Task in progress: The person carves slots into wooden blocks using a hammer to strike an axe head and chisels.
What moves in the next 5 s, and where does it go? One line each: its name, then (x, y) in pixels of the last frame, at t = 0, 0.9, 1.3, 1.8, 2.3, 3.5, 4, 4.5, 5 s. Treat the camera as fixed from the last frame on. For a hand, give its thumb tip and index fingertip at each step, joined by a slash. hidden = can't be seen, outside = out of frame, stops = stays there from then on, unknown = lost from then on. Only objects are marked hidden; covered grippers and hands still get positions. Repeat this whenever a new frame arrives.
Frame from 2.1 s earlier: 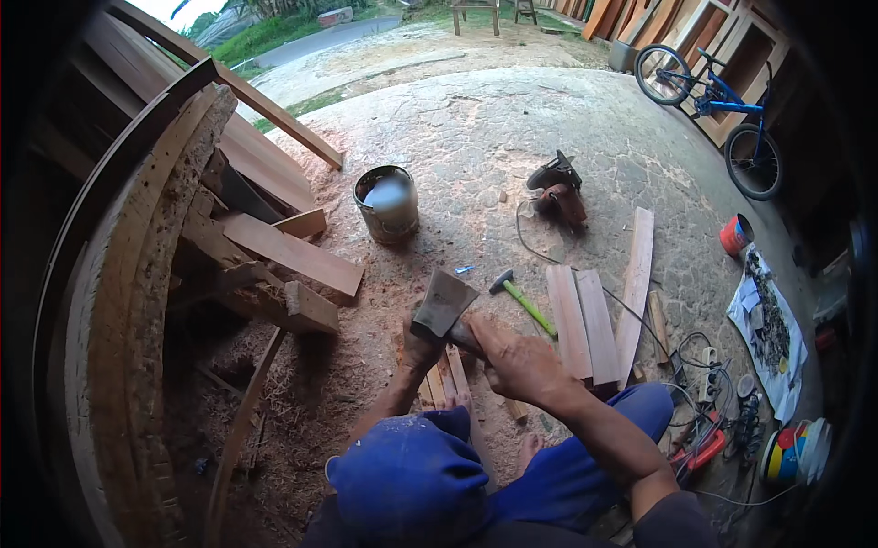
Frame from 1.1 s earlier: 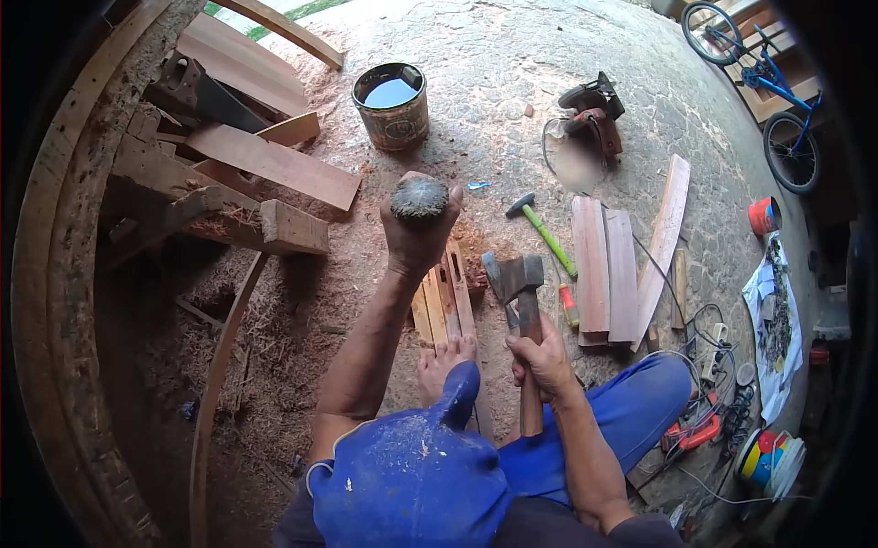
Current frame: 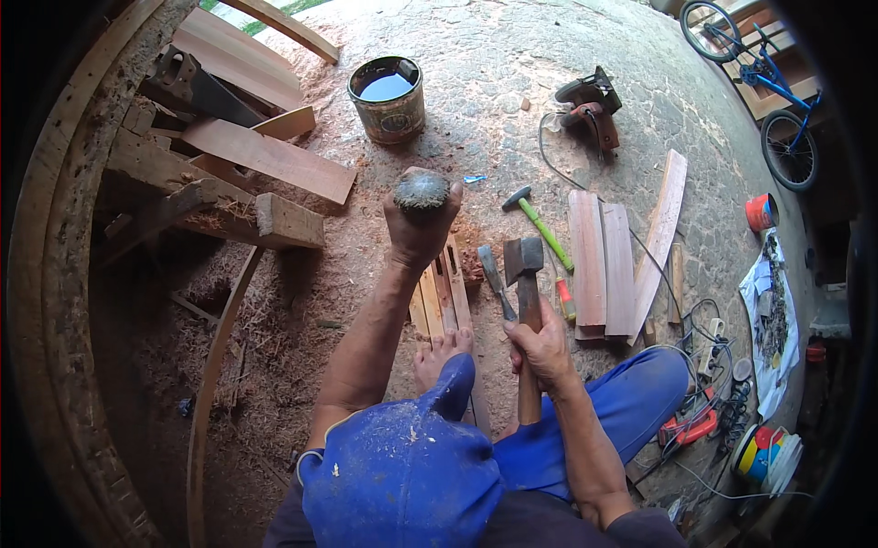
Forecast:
hatchet with wooden handle: (528, 297) (478, 189) (458, 219) (455, 197) (465, 120) (559, 53) (452, 97) (467, 212) (474, 235)
long chisel with mushroomed handle: (421, 193) (413, 205) (417, 233) (418, 217) (414, 196) (414, 192) (411, 176) (423, 216) (437, 258)
left hand: (454, 185)/(443, 197) (453, 198)/(441, 177) (457, 200)/(450, 184) (458, 201)/(443, 180) (452, 193)/(440, 185) (451, 190)/(435, 186) (444, 172)/(439, 175) (449, 194)/(446, 186) (441, 214)/(440, 186)
right hand: (508, 325)/(515, 295) (513, 261)/(511, 168) (504, 265)/(484, 200) (508, 255)/(486, 174) (518, 218)/(503, 100) (524, 156)/(521, 16) (517, 196)/(500, 83) (513, 267)/(488, 186) (523, 271)/(499, 208)

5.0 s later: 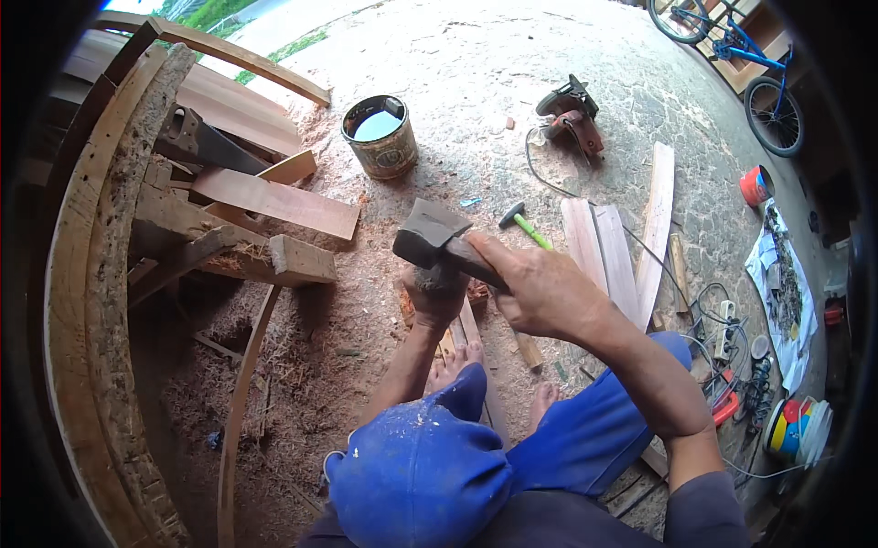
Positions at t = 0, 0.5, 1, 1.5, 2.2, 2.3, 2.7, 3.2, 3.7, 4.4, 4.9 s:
hatchet with wooden handle: (460, 252) (477, 263) (529, 298) (511, 296) (504, 296) (511, 295) stops
long chisel with mushroomed handle: (435, 278) (431, 290) (426, 237) (418, 226) (413, 232) (413, 243) (379, 247) (401, 218) (409, 210) (405, 210) (400, 219)
left hand: (433, 237)/(430, 213) (460, 263)/(446, 253) (445, 213)/(435, 216) (426, 177)/(424, 182) (428, 181)/(424, 191) (446, 196)/(435, 206) (413, 234)/(400, 227) (438, 205)/(423, 219) (443, 194)/(436, 212) (436, 196)/(427, 209) (440, 206)/(428, 217)
right hand: (509, 278)/(478, 225) (516, 299)/(501, 254) (518, 325)/(522, 285) (501, 321)/(506, 282) (494, 325)/(499, 291) (498, 323)/(504, 288) stops

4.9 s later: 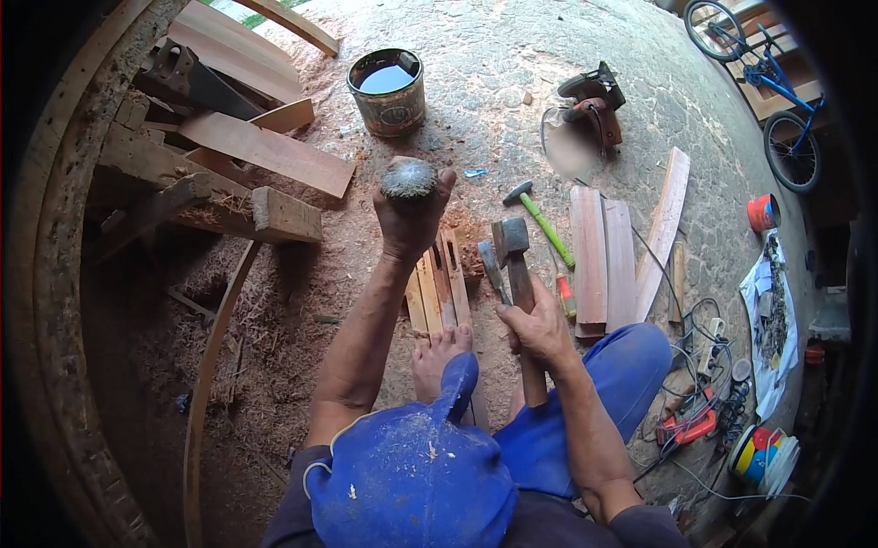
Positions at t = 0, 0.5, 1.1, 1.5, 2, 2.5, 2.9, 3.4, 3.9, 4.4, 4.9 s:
hatchet with wooden handle: (520, 282) (527, 258) (494, 216) (512, 198) (503, 206) (462, 210) (474, 153) (455, 158) (461, 216) (459, 204) (569, 63)
long chisel with mushroomed handle: (407, 184) (407, 184) (418, 191) (417, 190) (399, 199) (416, 222) (421, 183) (412, 177) (416, 181) (419, 184) (423, 188)
left hand: (456, 176)/(439, 185) (451, 173)/(438, 192) (463, 188)/(451, 173) (465, 189)/(453, 165) (462, 189)/(453, 170) (463, 198)/(456, 179) (461, 181)/(448, 161) (453, 167)/(444, 155) (455, 189)/(441, 172) (464, 191)/(446, 169) (458, 185)/(446, 183)
right hand: (501, 310)/(510, 276) (503, 293)/(519, 237) (503, 276)/(512, 201) (535, 266)/(539, 175) (540, 269)/(537, 180) (519, 256)/(491, 191) (524, 225)/(509, 128) (511, 224)/(503, 142) (504, 259)/(488, 194) (515, 250)/(495, 199) (530, 170)/(535, 75)

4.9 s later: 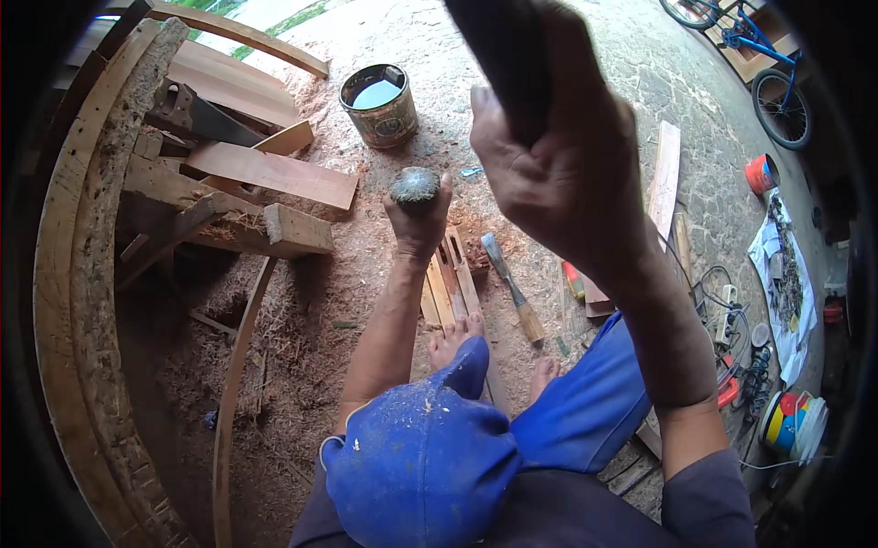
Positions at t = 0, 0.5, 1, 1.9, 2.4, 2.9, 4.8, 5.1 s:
hatchet with wooden handle: (505, 55) (554, 40) (438, 202) (545, 119) (434, 70) (526, 239) (540, 251) (541, 250)
long chisel with mushroomed handle: (416, 189) (412, 191) (412, 186) (413, 178) (398, 176) (420, 197) (408, 182) (406, 178)
right hand: (491, 152)/(477, 71) (491, 112)/(484, 16) (498, 244)/(469, 167) (509, 18)/(525, 18) (482, 166)/(472, 79) (525, 278)/(525, 228) (522, 274)/(530, 239) (522, 274)/(531, 239)

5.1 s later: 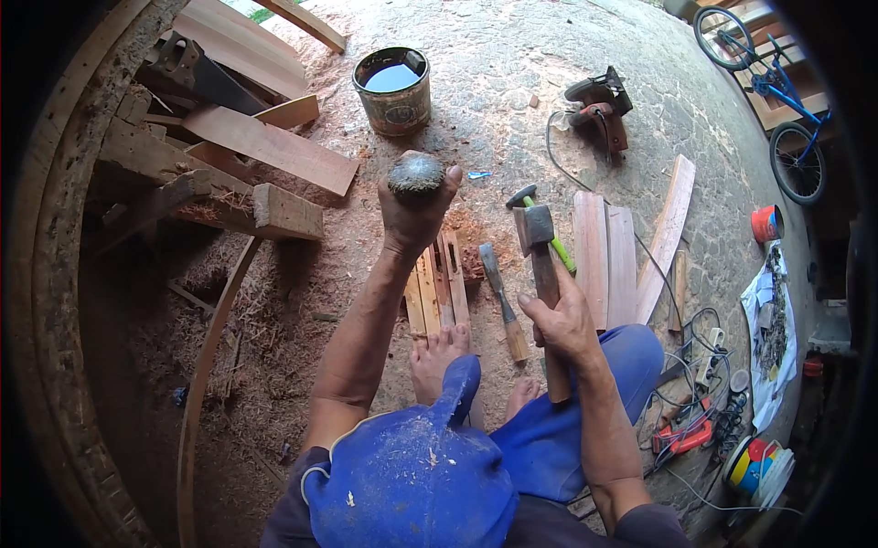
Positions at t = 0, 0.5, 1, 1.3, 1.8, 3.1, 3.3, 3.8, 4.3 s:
hatchet with wooden handle: (546, 275) (550, 277) (541, 270) (512, 217) (463, 224) (462, 230) (467, 199) (471, 239) (470, 214)
long chisel with mushroomed handle: (416, 177) (392, 197) (422, 189) (418, 197) hidden hidden hidden hidden hidden
left hand: (458, 173)/(443, 180) (418, 169)/(409, 180) (460, 189)/(447, 194) (457, 195)/(451, 184) (456, 200)/(453, 184) (469, 200)/(456, 181) (450, 177)/(445, 167) (465, 205)/(448, 184) (471, 201)/(457, 185)
right hand: (523, 298)/(537, 261) (529, 299)/(541, 263) (520, 300)/(534, 245) (526, 279)/(537, 196) (506, 271)/(489, 205) (512, 272)/(492, 206) (517, 260)/(500, 172) (509, 279)/(502, 221) (516, 257)/(504, 203)

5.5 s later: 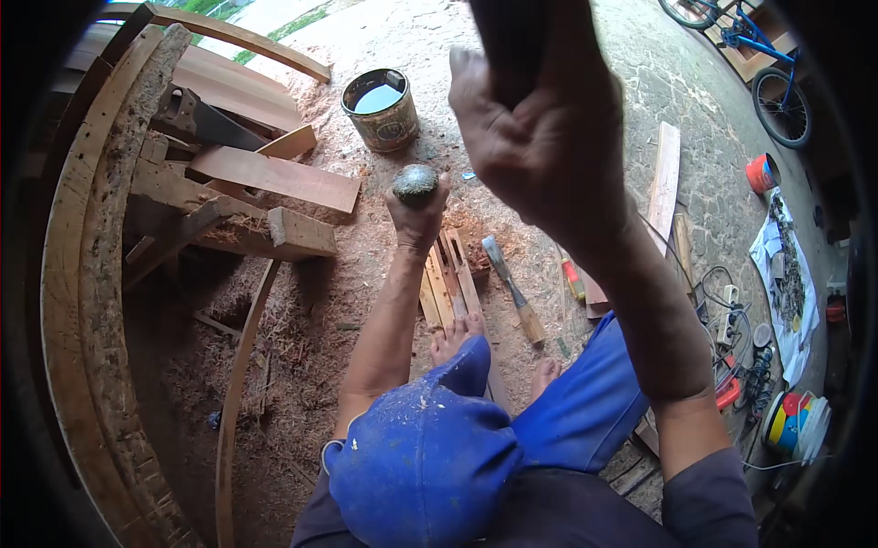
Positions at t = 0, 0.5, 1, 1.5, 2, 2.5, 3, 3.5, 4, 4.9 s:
hatchet with wooden handle: (510, 41) (461, 102) (426, 150) (530, 235) (530, 243) (538, 238) (539, 244) (538, 247) (537, 246) (550, 247)
long chisel with mushroomed handle: (416, 185) (400, 177) (406, 189) (423, 207) (416, 206) (368, 235) (391, 181) (405, 179) (402, 180) (397, 189)
left hand: (442, 181)/(435, 181) (429, 167)/(423, 169) (440, 189)/(432, 186) (449, 194)/(439, 196) (425, 156)/(421, 170) (414, 214)/(393, 202) (417, 153)/(406, 165) (438, 170)/(429, 181) (437, 170)/(428, 182) (423, 175)/(417, 185)
right hand: (467, 142)/(472, 79) (444, 26)/outside (474, 204)/(448, 138) (523, 265)/(524, 222) (519, 271)/(525, 236) (521, 266)/(526, 236) (522, 270)/(527, 242) (521, 270)/(527, 243) (521, 271)/(527, 243) (531, 272)/(538, 242)

